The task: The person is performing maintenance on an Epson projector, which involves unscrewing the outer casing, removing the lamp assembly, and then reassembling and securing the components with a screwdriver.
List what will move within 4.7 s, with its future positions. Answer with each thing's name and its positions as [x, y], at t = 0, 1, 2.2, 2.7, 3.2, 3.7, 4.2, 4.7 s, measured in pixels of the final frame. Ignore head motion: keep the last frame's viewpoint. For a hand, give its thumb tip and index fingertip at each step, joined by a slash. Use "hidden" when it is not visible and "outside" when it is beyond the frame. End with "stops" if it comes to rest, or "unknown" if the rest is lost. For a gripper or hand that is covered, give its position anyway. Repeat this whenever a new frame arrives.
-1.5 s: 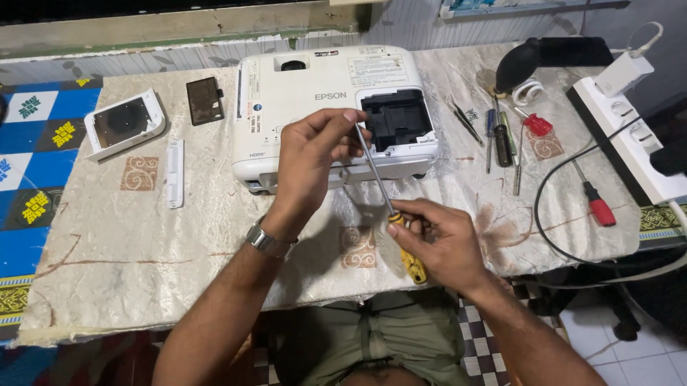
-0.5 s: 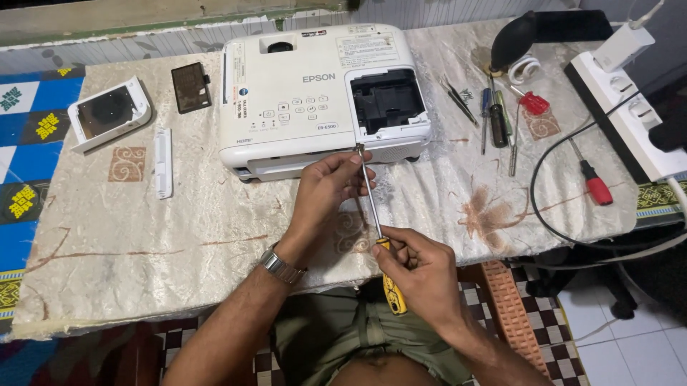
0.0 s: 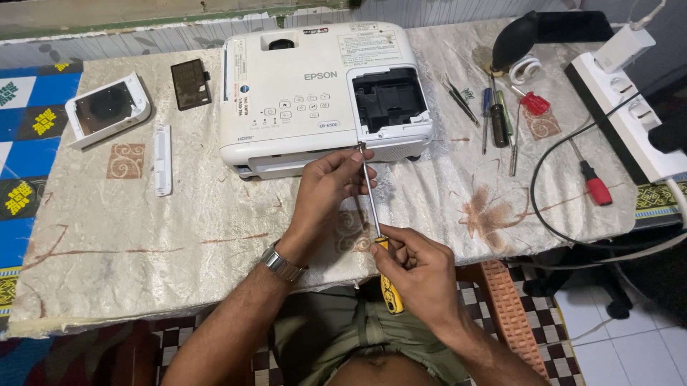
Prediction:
right hand: [374, 251]/[379, 229] [377, 243]/[365, 227] [370, 193]/[356, 201] [370, 188]/[352, 195] [370, 181]/[362, 192] [366, 180]/[361, 188] [371, 172]/[359, 180] [370, 179]/[358, 192]

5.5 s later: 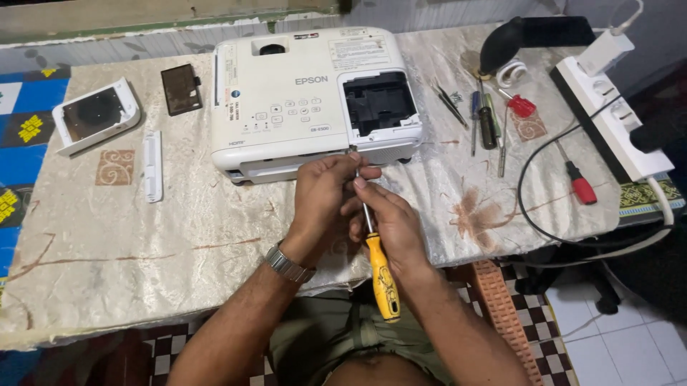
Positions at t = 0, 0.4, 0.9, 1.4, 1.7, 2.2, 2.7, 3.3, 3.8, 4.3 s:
yellow-handled screwdriver: [371, 234] [378, 238] [496, 148] [487, 123] [488, 114] [481, 110] [478, 99] [404, 106] [368, 172] [362, 170]
small metal screw: hidden hidden hidden hidden hidden hidden [435, 87] [361, 102] [326, 95] [319, 98]
left hand: [360, 154]/[367, 163] [371, 158]/[372, 170] [422, 194]/[424, 202] [414, 198]/[420, 203] [433, 206]/[437, 205] [447, 308]/[478, 312] [377, 123]/[393, 110] [359, 94]/[365, 102] [307, 89]/[321, 87] [309, 96]/[323, 95]
right hand: [360, 184]/[352, 191] [369, 182]/[351, 190] [470, 119]/[475, 121] [461, 98]/[459, 105] [460, 101]/[461, 100] [453, 99]/[460, 100] [436, 88]/[441, 90] [362, 100]/[363, 93] [358, 150]/[335, 132] [348, 146]/[328, 125]

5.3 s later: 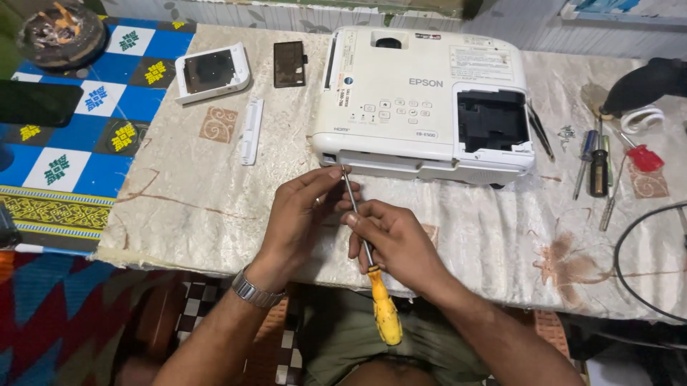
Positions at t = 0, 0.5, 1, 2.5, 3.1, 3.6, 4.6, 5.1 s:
yellow-handled screwdriver: [371, 263] [349, 249] [347, 244] [331, 241] [324, 242] [329, 245] [333, 239] [323, 239]
small metal screw: [343, 168] [341, 155] [343, 154] [338, 152] [340, 151] [340, 151] [339, 151] hidden
left hand: [341, 174]/[353, 170] [345, 173]/[347, 169] [346, 161]/[349, 160] [351, 161]/[347, 172] [339, 160]/[353, 166] [337, 157]/[355, 164] [349, 160]/[352, 165] [317, 189]/[323, 185]
right hand: [351, 218]/[341, 223] [336, 205]/[332, 214] [335, 194]/[334, 208] [332, 184]/[325, 191] [322, 238]/[310, 229] [314, 245]/[332, 247] [334, 206]/[329, 207] [328, 194]/[319, 201]

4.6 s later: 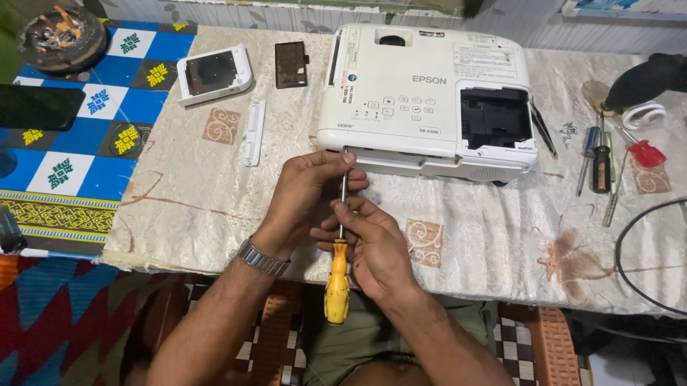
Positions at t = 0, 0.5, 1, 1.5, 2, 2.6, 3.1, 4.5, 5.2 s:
yellow-handled screwdriver: [340, 238] [331, 238] [323, 238] [322, 237] [334, 242] [329, 240] [334, 241] [316, 236] [313, 236]
left hand: [356, 160]/[359, 164] [325, 189]/[330, 184] [315, 271]/[341, 271] [300, 265]/[338, 256] [342, 273]/[328, 248] [330, 255]/[328, 234] [326, 245]/[353, 235] [316, 252]/[310, 220] [302, 261]/[281, 221]
right hand: [340, 205]/[335, 207] [334, 194]/[326, 200] [348, 199]/[342, 201] [332, 31]/[354, 16] [335, 37]/[353, 21] stops

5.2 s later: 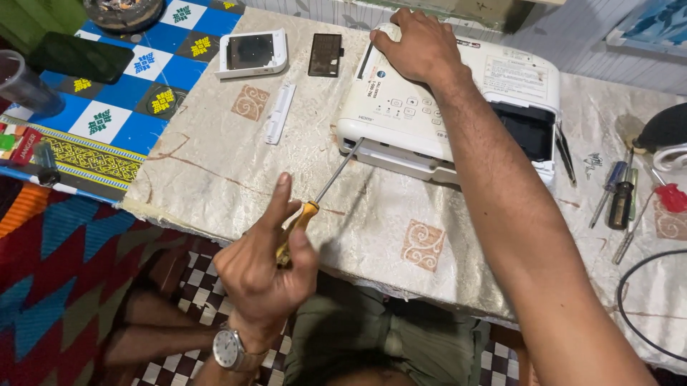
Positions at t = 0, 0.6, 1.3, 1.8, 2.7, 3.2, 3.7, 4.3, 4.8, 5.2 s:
yellow-handled screwdriver: [311, 206] [309, 211] [314, 213] [312, 212] [307, 207] [325, 214] [320, 211] [322, 211] [327, 211] [331, 216]
left hand: [297, 228]/[283, 186] [291, 216]/[307, 248] [286, 219]/[305, 202] [310, 209]/[313, 213] [311, 214]/[312, 227] [343, 218]/[325, 240] [323, 204]/[312, 226] [319, 220]/[317, 212] [318, 215]/[320, 204] [349, 224]/[327, 220]
right hand: [374, 30]/[395, 17] [372, 30]/[393, 17] [373, 30]/[394, 17] [372, 31]/[393, 18] [372, 30]/[392, 16] [372, 30]/[392, 16] [371, 31]/[391, 16] [371, 33]/[392, 18] [353, 119]/[363, 147] [343, 161]/[339, 171]

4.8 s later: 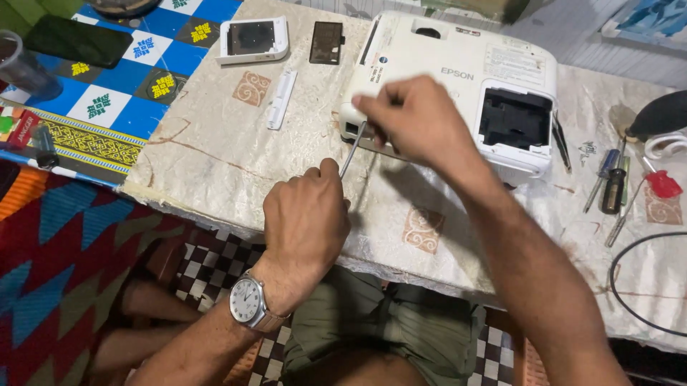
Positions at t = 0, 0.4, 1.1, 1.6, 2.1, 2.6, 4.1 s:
left hand: [323, 197]/[325, 186] [354, 204]/[332, 201] [347, 211]/[344, 192] [301, 215]/[336, 228] [334, 238]/[315, 195] [296, 234]/[309, 191] [326, 211]/[334, 207]
right hand: [359, 101]/[368, 128] [348, 143]/[343, 154] [359, 139]/[344, 139] [354, 136]/[338, 135] [351, 134]/[347, 143] [357, 134]/[343, 129] [354, 132]/[340, 147]

